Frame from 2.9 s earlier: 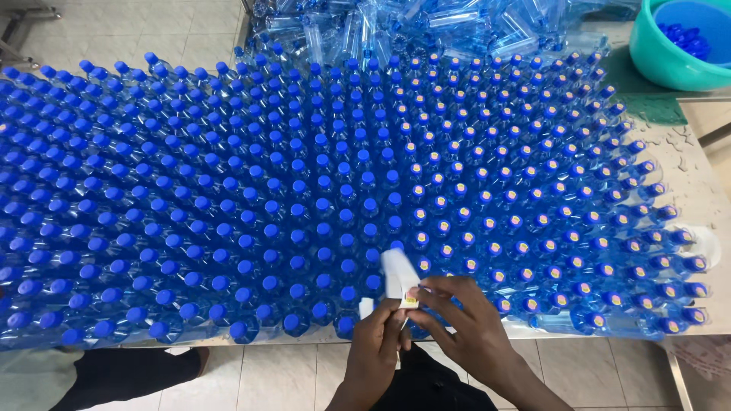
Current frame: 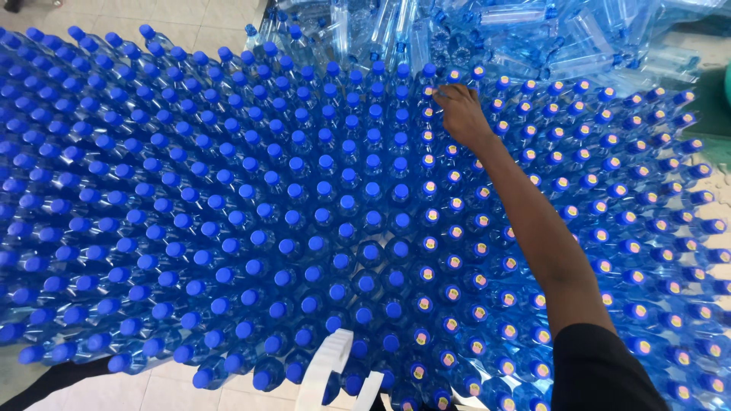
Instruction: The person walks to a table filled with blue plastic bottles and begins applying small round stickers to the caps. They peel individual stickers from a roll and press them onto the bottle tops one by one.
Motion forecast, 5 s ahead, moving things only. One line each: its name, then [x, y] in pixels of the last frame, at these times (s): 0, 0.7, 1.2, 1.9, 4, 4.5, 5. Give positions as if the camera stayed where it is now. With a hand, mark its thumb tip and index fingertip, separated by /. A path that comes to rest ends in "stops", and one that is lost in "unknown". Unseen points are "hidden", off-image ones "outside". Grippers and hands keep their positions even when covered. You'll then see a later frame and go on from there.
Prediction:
white sticker backing strip: hidden [380, 354] [406, 403] outside hidden hidden [265, 383]
small round sticker: hidden hidden outside outside [424, 72] [432, 49] [432, 49]
right hand: [444, 105]/[433, 95] [413, 378]/[415, 330] outside/[429, 400] outside [432, 88]/[423, 73] [455, 59]/[447, 52] [415, 366]/[408, 357]

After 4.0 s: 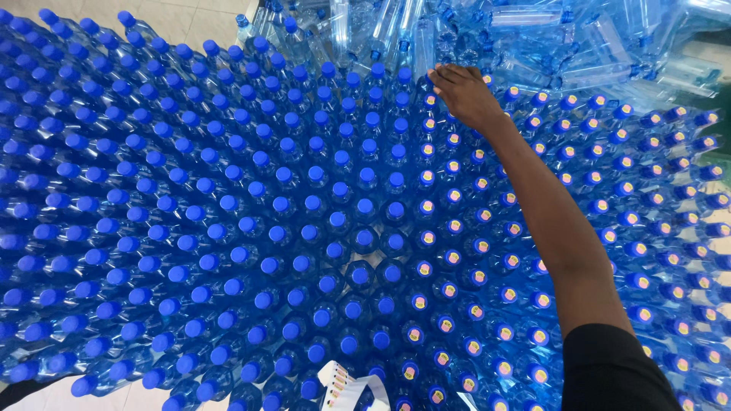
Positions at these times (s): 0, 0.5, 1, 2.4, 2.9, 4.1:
white sticker backing strip: hidden hidden [252, 389] outside outside outside
small round sticker: [432, 73] [442, 49] [442, 49] hidden hidden hidden
small round sticker: hidden hidden hidden outside outside [383, 372]
right hand: [438, 91]/[429, 75] [464, 60]/[456, 53] [415, 377]/[408, 367] outside outside [380, 406]/[380, 374]

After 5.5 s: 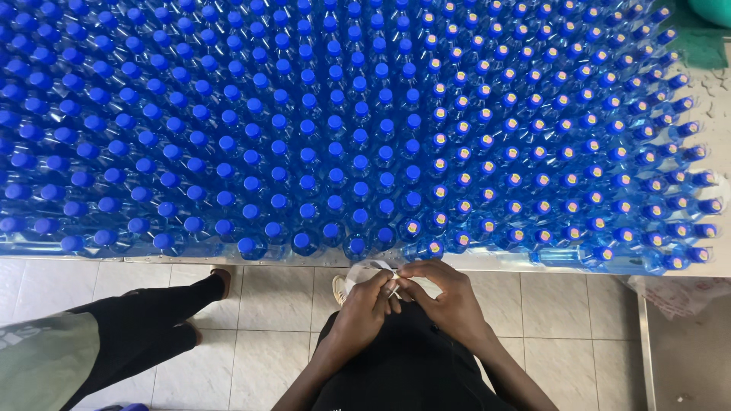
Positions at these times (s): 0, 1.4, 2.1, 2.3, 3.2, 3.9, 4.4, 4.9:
white sticker backing strip: [382, 276] [388, 267] [392, 261] [393, 261] [395, 260] [401, 267] [393, 263] [405, 261]
small round sticker: [395, 274] [417, 201] stops
left hand: [392, 283]/[399, 294] [384, 270]/[400, 283] [389, 266]/[404, 278] [391, 265]/[404, 278] [394, 263]/[409, 274] [404, 259]/[414, 264] [397, 264]/[407, 268] [404, 263]/[414, 271]
right hand: [402, 285]/[400, 273] [419, 212]/[417, 204] [416, 224]/[412, 204] [409, 225]/[412, 199] [456, 211]/[462, 189] [412, 263]/[410, 250] [406, 267]/[405, 252] [414, 255]/[409, 257]

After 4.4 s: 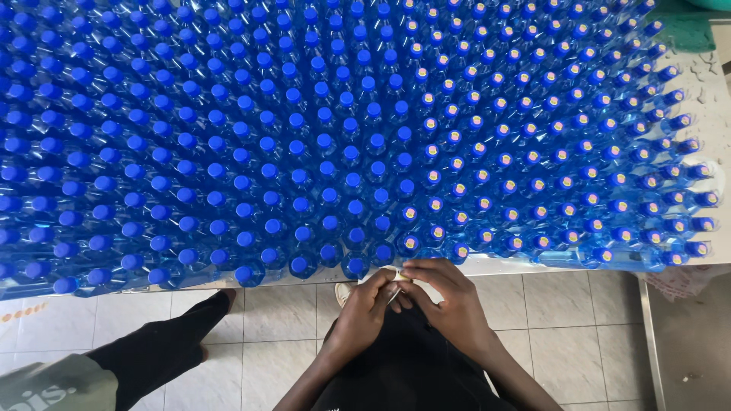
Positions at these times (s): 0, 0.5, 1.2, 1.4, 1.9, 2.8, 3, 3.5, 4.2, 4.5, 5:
white sticker backing strip: [391, 283] [403, 280] [402, 273] [399, 265] [392, 260] [391, 259] [392, 259] [381, 255] [396, 260] [401, 264] [391, 255]
small round sticker: [400, 275] [408, 275] [407, 264] [406, 228] [408, 184] stops
small round sticker: hidden hidden hidden hidden hidden hidden hidden hidden [403, 252] [405, 255] [411, 169]
left hand: [395, 283]/[405, 286] [402, 281]/[413, 288] [403, 271]/[414, 277] [399, 267]/[410, 274] [391, 262]/[403, 273] [389, 261]/[401, 272] [391, 262]/[402, 272] [380, 252]/[392, 255] [402, 260]/[411, 257] [407, 262]/[414, 262] [392, 260]/[402, 262]
right hand: [404, 286]/[402, 272] [412, 273]/[407, 274] [410, 257]/[404, 261] [410, 222]/[407, 226] [414, 198]/[405, 185] [411, 206]/[402, 189] [408, 205]/[402, 186] [414, 210]/[406, 194] [405, 262]/[406, 253] [411, 259]/[407, 251] [411, 177]/[409, 172]

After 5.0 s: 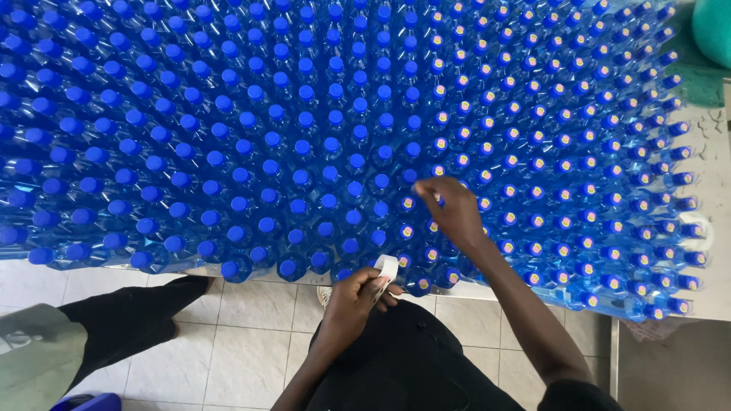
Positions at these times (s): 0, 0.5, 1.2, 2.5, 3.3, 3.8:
small round sticker: [417, 187] [411, 176] stops
small round sticker: hidden hidden hidden [380, 294] [417, 143] [412, 148]
right hand: [416, 195]/[414, 190] [412, 181]/[409, 175] [409, 198]/[408, 173] [390, 291]/[389, 283] [416, 145]/[415, 139] [414, 154]/[411, 147]

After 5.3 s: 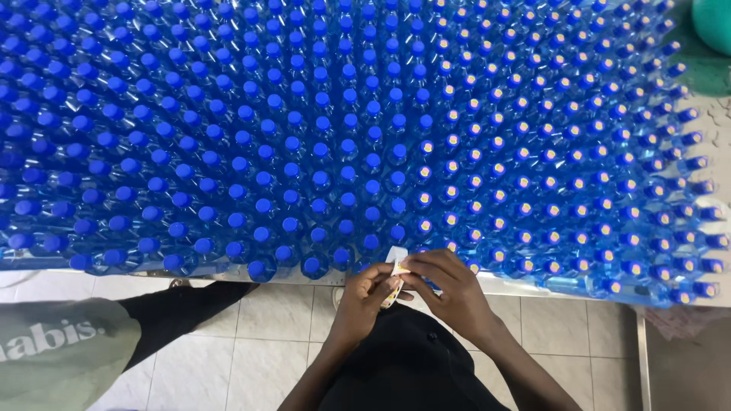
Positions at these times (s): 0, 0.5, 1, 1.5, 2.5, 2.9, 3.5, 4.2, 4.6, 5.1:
white sticker backing strip: [395, 269] [381, 296] [375, 288] [382, 267] [376, 252] [374, 260] [380, 255] [402, 264] [398, 248] [388, 249]
small round sticker: [400, 269] [384, 302] [425, 210] [425, 117] [427, 123] stops
small round sticker: hidden hidden hidden hidden hidden [377, 252] [383, 263] [405, 255] [428, 108] [422, 101]
left hand: [398, 278]/[405, 271] [384, 305]/[392, 306] [375, 293]/[384, 298] [381, 271]/[391, 276] [378, 246]/[384, 248] [375, 263]/[380, 257] [381, 269]/[386, 265] [404, 260]/[410, 260] [403, 246]/[408, 249] [391, 244]/[396, 247]
right hand: [404, 280]/[403, 267] [393, 306]/[388, 297] [432, 213]/[430, 209] [426, 120]/[425, 116] [405, 231]/[401, 218] [384, 265]/[378, 248] [390, 268]/[386, 260] [410, 251]/[405, 250] [432, 114]/[427, 111] [422, 105]/[419, 99]

